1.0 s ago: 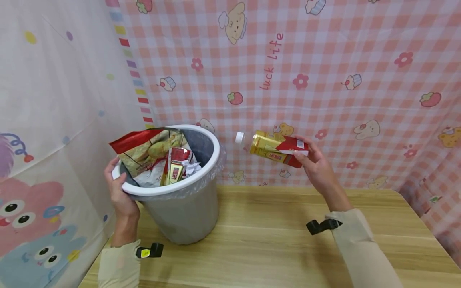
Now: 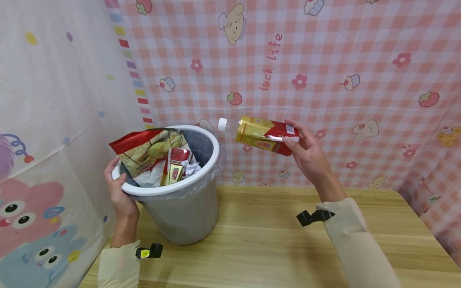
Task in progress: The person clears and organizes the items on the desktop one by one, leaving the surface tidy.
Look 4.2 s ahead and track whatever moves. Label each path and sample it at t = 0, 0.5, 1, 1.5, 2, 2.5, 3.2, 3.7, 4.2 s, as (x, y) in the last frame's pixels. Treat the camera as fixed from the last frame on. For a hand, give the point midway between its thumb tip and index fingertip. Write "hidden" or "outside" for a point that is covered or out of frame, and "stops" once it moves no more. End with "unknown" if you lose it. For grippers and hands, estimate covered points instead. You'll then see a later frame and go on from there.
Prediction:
plastic drink bottle with red and gold label: (261, 134) (243, 135) (224, 137) (198, 144) (180, 151) (167, 156) (162, 168) stops
right hand: (281, 129) (264, 129) (248, 129) (221, 133) (202, 137) (187, 144) (178, 152) (177, 154) (176, 157)

